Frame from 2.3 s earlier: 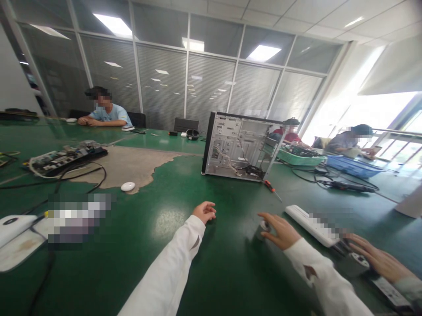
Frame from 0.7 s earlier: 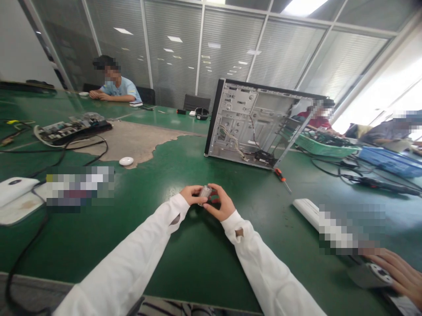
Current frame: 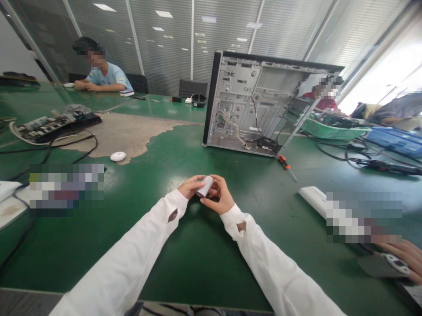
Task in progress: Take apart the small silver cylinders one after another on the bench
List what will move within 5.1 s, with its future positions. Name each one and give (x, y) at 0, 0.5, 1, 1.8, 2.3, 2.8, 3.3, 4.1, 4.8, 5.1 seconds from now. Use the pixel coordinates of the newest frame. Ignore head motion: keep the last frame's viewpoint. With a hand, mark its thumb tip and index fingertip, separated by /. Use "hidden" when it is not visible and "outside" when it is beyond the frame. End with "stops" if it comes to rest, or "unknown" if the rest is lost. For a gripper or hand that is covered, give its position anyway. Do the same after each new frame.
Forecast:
small silver cylinder: (205, 186) (208, 188) (210, 189) (210, 185) (208, 190) (207, 192) (206, 191) (206, 190) (212, 192) (213, 192)
left hand: (206, 183)/(209, 178) (212, 182)/(208, 180) (212, 191)/(207, 180) (206, 185)/(210, 178) (209, 183)/(209, 181) (209, 188)/(206, 180) (204, 186)/(208, 179) (206, 182)/(210, 182) (211, 187)/(208, 180) (215, 196)/(209, 176)
right hand: (202, 201)/(210, 177) (203, 200)/(213, 180) (203, 200)/(214, 179) (205, 199)/(214, 178) (204, 203)/(212, 182) (203, 206)/(209, 182) (205, 205)/(208, 182) (209, 189)/(208, 187) (220, 177)/(212, 181) (221, 180)/(213, 181)

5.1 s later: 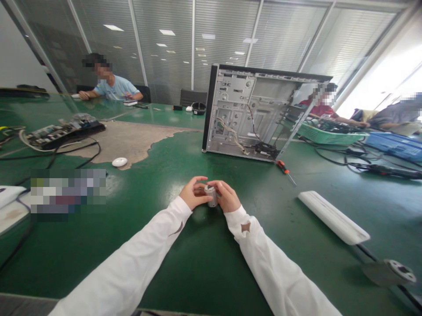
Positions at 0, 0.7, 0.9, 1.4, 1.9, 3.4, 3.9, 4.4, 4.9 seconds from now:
small silver cylinder: (211, 196) (214, 194) (211, 189) (207, 190) (208, 193) (199, 187) (200, 189) (216, 205) (382, 297)
left hand: (213, 200)/(207, 181) (212, 199)/(213, 186) (211, 195)/(210, 182) (210, 200)/(208, 187) (210, 206)/(212, 191) (197, 196)/(201, 182) (194, 194)/(201, 184) (205, 202)/(208, 194) (205, 198)/(206, 192)
right hand: (218, 184)/(211, 185) (230, 178)/(221, 178) (229, 179)/(220, 179) (219, 185)/(216, 181) (211, 192)/(210, 189) (228, 197)/(219, 190) (223, 195)/(216, 187) (212, 214)/(212, 197) (357, 292)/(383, 279)

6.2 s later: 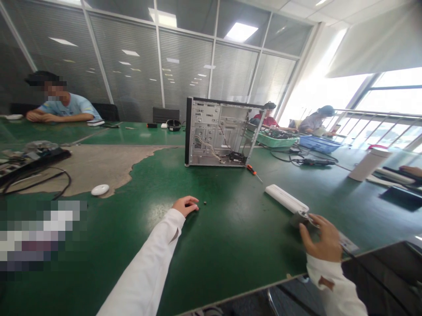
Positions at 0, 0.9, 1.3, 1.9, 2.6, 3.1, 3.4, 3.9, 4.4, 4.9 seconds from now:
small silver cylinder: (299, 219) (299, 219) (299, 219) (299, 219) (297, 216) (273, 203) (209, 208) (189, 204) (192, 203) (193, 200)
tiny dark insert: (204, 203) (243, 213) (319, 219) (314, 218) hidden hidden hidden hidden hidden hidden
left hand: (197, 206)/(198, 202) (196, 206)/(198, 202) (196, 206)/(198, 202) (196, 206)/(198, 202) (196, 206)/(198, 202) (196, 206)/(198, 203) (193, 204)/(195, 199) (184, 205)/(190, 194) (196, 213)/(193, 197) (195, 211)/(191, 196)
right hand: (301, 224)/(309, 212) (248, 217)/(241, 213) (321, 221)/(323, 217) (316, 221)/(317, 220) (297, 217)/(293, 203) (275, 205)/(272, 193) (215, 209)/(209, 192) (194, 214)/(195, 188) (199, 213)/(194, 197) (199, 211)/(194, 195)

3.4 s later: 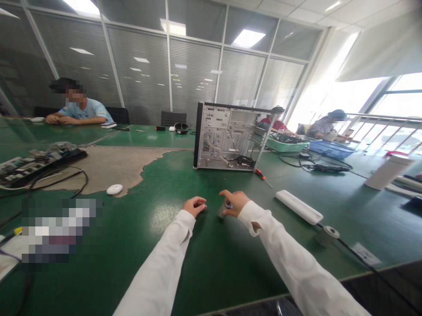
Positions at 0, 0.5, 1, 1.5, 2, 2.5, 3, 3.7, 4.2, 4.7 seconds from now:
small silver cylinder: (225, 210) (203, 206) (204, 205) (204, 203) (208, 204) stops
left hand: (204, 206)/(205, 202) (195, 207)/(201, 196) (206, 215)/(204, 199) (206, 213)/(202, 198) (207, 206)/(202, 199) (207, 203)/(208, 199) (210, 203)/(207, 205) (206, 203)/(209, 201) (207, 202)/(212, 204) (209, 204)/(205, 201)
right hand: (226, 212)/(221, 195) (205, 216)/(206, 190) (210, 215)/(205, 199) (210, 214)/(206, 197) (207, 218)/(211, 194) (208, 216)/(213, 193) (207, 218)/(212, 199) (208, 222)/(209, 195) (208, 221)/(209, 197) (208, 217)/(210, 195)

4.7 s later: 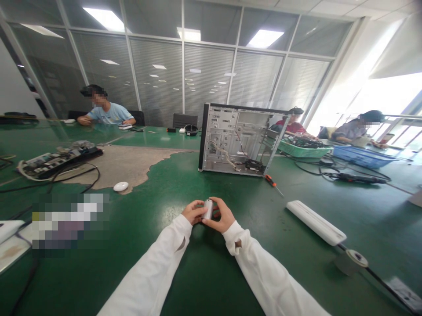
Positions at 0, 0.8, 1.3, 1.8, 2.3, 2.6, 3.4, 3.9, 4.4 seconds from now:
small silver cylinder: (207, 210) (207, 213) (206, 211) (206, 212) (206, 209) (205, 209) (207, 209) (212, 204) (214, 201)
left hand: (207, 209)/(205, 205) (208, 207)/(210, 208) (207, 206)/(207, 203) (205, 204)/(207, 203) (203, 203)/(209, 207) (202, 203)/(210, 207) (204, 203)/(212, 210) (202, 199)/(209, 207) (201, 200)/(207, 206)
right hand: (204, 222)/(210, 199) (205, 227)/(209, 203) (206, 227)/(209, 200) (208, 219)/(209, 206) (211, 212)/(208, 209) (210, 211)/(208, 210) (211, 208)/(208, 211) (220, 199)/(208, 212) (221, 199)/(210, 207)

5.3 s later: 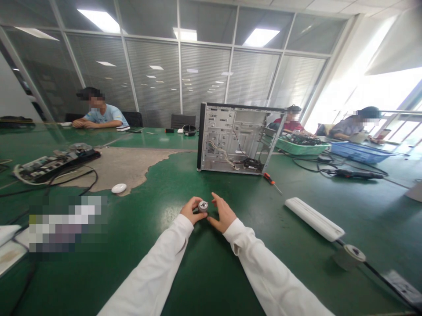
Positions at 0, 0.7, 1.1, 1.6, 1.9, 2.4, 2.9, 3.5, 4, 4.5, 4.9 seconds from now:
small silver cylinder: (203, 208) (202, 209) (204, 208) (204, 211) (204, 212) (198, 205) (198, 205) (198, 206) (201, 208) (241, 239) (382, 291)
left hand: (208, 216)/(203, 203) (204, 222)/(202, 206) (206, 217)/(204, 206) (207, 218)/(206, 207) (208, 220)/(207, 208) (200, 215)/(197, 203) (200, 215)/(197, 205) (200, 216)/(197, 204) (203, 219)/(202, 208) (208, 228)/(209, 212) (208, 225)/(209, 213)
right hand: (210, 219)/(212, 196) (210, 218)/(211, 209) (212, 212)/(208, 204) (210, 216)/(204, 206) (210, 211)/(206, 209) (217, 212)/(216, 206) (224, 210)/(218, 203) (224, 211)/(217, 203) (211, 217)/(208, 201) (239, 245)/(236, 225) (358, 279)/(382, 269)

